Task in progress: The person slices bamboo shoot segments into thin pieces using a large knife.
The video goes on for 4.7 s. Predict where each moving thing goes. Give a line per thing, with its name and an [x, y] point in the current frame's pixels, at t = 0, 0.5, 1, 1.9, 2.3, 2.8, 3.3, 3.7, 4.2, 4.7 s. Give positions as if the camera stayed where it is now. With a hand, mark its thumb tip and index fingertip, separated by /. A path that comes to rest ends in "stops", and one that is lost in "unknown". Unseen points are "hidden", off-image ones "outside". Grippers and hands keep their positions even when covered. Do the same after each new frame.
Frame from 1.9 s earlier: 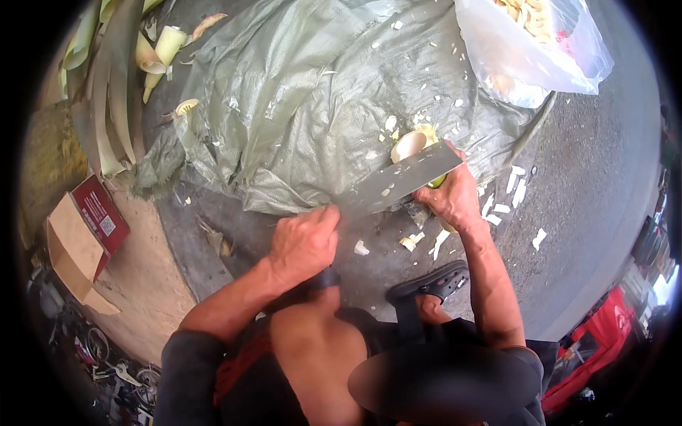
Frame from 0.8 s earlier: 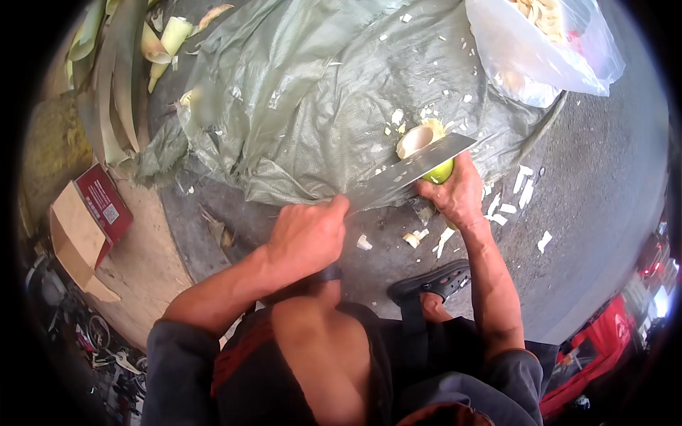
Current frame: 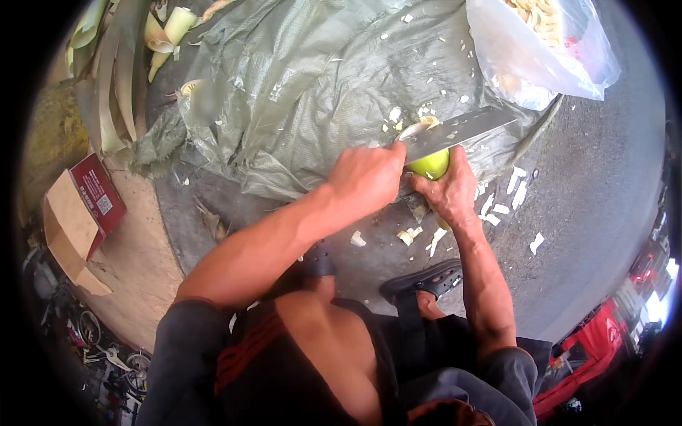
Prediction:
large steel cleaver: [456, 130] [449, 129] [441, 125] [327, 83] [340, 86] [340, 92] [376, 137] [381, 150] [389, 136] [427, 97]
long pale green bamboo shoot segment: [428, 160] [428, 160] [421, 164] [448, 187] [448, 187] [435, 173] [403, 120] [396, 118] [387, 116] [379, 118]
few curved bamboo slices: [410, 122] [410, 122] [410, 122] [405, 98] hidden hidden hidden hidden hidden hidden
left hand: [389, 168]/[388, 159] [385, 165]/[387, 153] [375, 170]/[376, 160] [315, 154]/[315, 164] [319, 157]/[321, 155] [327, 161]/[322, 168] [324, 190]/[324, 183] [326, 204]/[323, 199] [324, 207]/[315, 200] [381, 145]/[369, 140]
right hand: [413, 175]/[442, 140] [412, 174]/[445, 138] [409, 179]/[441, 138] [408, 92]/[423, 90] [525, 50]/[558, 21] [435, 210]/[455, 168] [398, 172]/[434, 123] [394, 170]/[425, 131] stops

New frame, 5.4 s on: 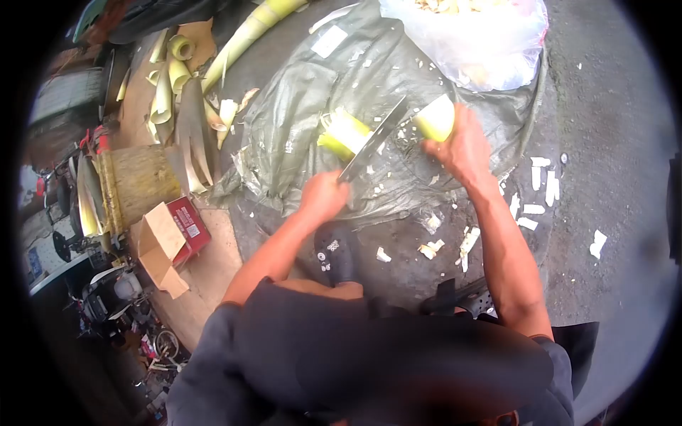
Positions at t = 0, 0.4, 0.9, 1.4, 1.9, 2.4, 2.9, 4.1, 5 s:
large steel cleaver: [375, 138] [304, 160] [309, 155] [356, 150] [369, 192] [368, 185] [374, 178] [367, 182] [378, 160]
long pale green bamboo shoot segment: [437, 119] [489, 122] stops
short green bamboo shoot segment: [344, 134] [344, 134] [378, 138] [362, 170] [384, 168] [381, 170] [376, 169] [383, 167] [385, 168]
left hand: [346, 184]/[343, 181] [303, 215]/[306, 218] [311, 208]/[313, 212] [335, 201]/[336, 197] [320, 232]/[321, 221] [321, 227]/[321, 222] [326, 222]/[327, 219] [323, 227]/[322, 223] [338, 208]/[339, 205]
right hand: [430, 142]/[452, 109] [430, 127]/[414, 76] [382, 114]/[411, 118] [377, 196]/[392, 152] [396, 196]/[410, 152] [385, 193]/[408, 155] [379, 193]/[400, 161] [386, 189]/[417, 146] [386, 186]/[409, 151]

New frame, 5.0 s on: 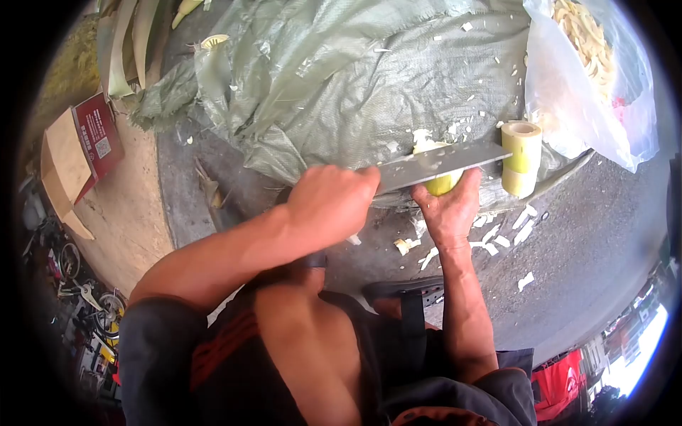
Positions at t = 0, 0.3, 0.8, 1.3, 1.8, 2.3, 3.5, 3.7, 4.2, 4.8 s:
large steel cleaver: [439, 163] [449, 139] [420, 183] [458, 159] [483, 141] [420, 174] [446, 167] [458, 158] [461, 131] [389, 206]
short green bamboo shoot segment: [438, 173] [441, 168] [444, 168] [445, 173] [448, 169] [453, 180] [441, 175] [443, 176] [450, 178] [431, 174]
left hand: [354, 196]/[355, 190] [377, 168]/[376, 165] [324, 216]/[324, 210] [379, 189]/[378, 182] [408, 164]/[407, 156] [336, 209]/[335, 203] [365, 201]/[364, 194] [380, 190]/[377, 186] [389, 163]/[390, 153] [302, 235]/[300, 229]
right hand: [413, 181]/[458, 155] [417, 181]/[466, 151] [420, 180]/[460, 153] [418, 181]/[456, 153] [427, 183]/[469, 147] [441, 182]/[478, 159] [417, 185]/[455, 159] [416, 186]/[460, 157] [438, 187]/[488, 154] [408, 197]/[460, 165]

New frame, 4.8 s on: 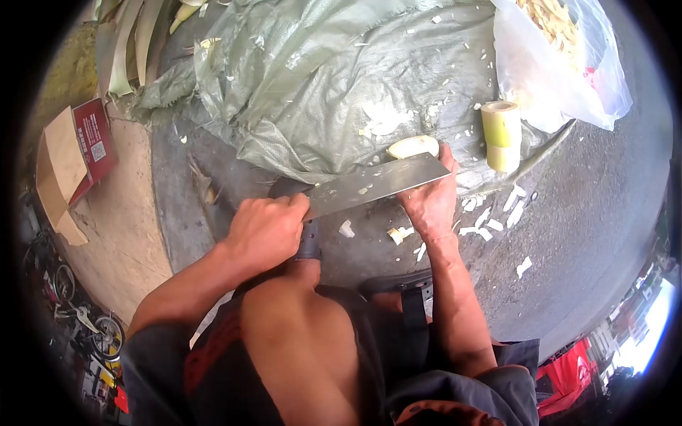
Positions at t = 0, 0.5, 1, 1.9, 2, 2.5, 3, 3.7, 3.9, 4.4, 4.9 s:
large steel cleaver: [378, 183] [388, 171] [429, 140] [428, 143] [437, 139] [417, 89] [336, 62] [331, 56] [333, 59] [333, 62] [360, 105]
short green bamboo shoot segment: [416, 154] [416, 160] [419, 164] [422, 163] [422, 164] [440, 155] [457, 162] [457, 162] [457, 162] [450, 155] [422, 158]
handful of thin bamboo slices: [383, 119] [383, 119] [383, 119] [383, 119] [383, 119] [383, 119] [374, 121] [374, 129] [457, 73] hidden hidden
left hand: [295, 219]/[293, 212] [309, 215]/[308, 208] [359, 175]/[359, 169] [354, 182]/[354, 176] [364, 179]/[364, 172] [348, 148]/[352, 132] [318, 126]/[314, 130] [314, 122]/[305, 133] [314, 122]/[310, 128] [315, 122]/[311, 126] [320, 165]/[315, 161]
right hand: [396, 178]/[442, 144] [397, 177]/[437, 144] [399, 175]/[436, 146] [401, 176]/[439, 141] [401, 176]/[437, 141] [426, 172]/[468, 136] [390, 146]/[382, 122] [376, 145]/[379, 123] [445, 92]/[457, 78] [442, 180]/[486, 126] [415, 189]/[447, 140]

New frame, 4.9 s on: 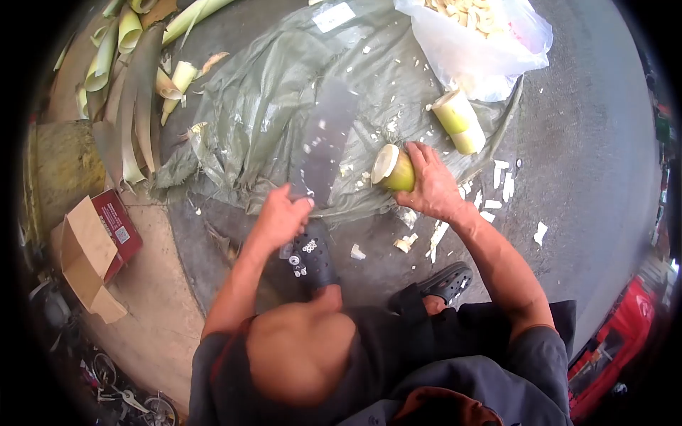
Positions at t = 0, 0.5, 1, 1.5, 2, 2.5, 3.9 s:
large steel cleaver: [325, 144] [372, 197] [376, 187] [397, 168] [404, 136] [333, 114] [274, 117]
short green bamboo shoot segment: [393, 168] [387, 167] [388, 163] [388, 162] [388, 177] [395, 181] [285, 164]
left hand: [310, 200]/[307, 199] [318, 247]/[320, 235] [323, 244]/[324, 234] [348, 224]/[345, 219] [362, 181]/[360, 175] [324, 177]/[323, 171] [294, 190]/[261, 139]
right hand: [398, 196]/[409, 146] [391, 194]/[403, 153] [393, 189]/[402, 148] [388, 196]/[398, 156] [388, 200]/[398, 152] [381, 147]/[390, 135] [454, 132]/[475, 94]

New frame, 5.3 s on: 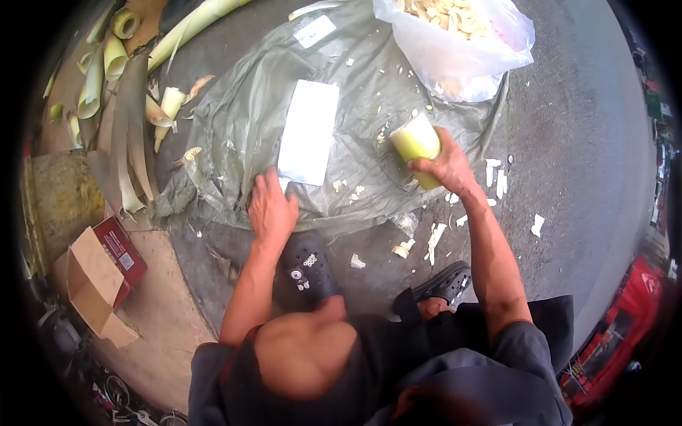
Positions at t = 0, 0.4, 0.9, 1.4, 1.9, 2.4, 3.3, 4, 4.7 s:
large steel cleaver: [309, 132] [302, 117] [330, 126] [352, 193] [357, 188] [356, 192] [374, 169] [390, 137] [375, 128]
long pale green bamboo shoot segment: [419, 148] [446, 138] [380, 163] [376, 169] [376, 166] [376, 166] [372, 166] [376, 181] [368, 186]
left hand: [288, 194]/[273, 171] [281, 186]/[277, 172] [305, 195]/[304, 193] [299, 242]/[304, 221] [303, 240]/[309, 220] [301, 243]/[305, 224] [328, 227]/[329, 217] [350, 187]/[348, 179] [336, 174]/[336, 164]
right hand: [414, 164]/[429, 130] [435, 139]/[455, 126] [384, 184]/[402, 143] [372, 191]/[387, 150] [380, 189]/[391, 147] [377, 193]/[385, 154] [368, 185]/[381, 163] [363, 195]/[383, 162] [368, 210]/[384, 165]

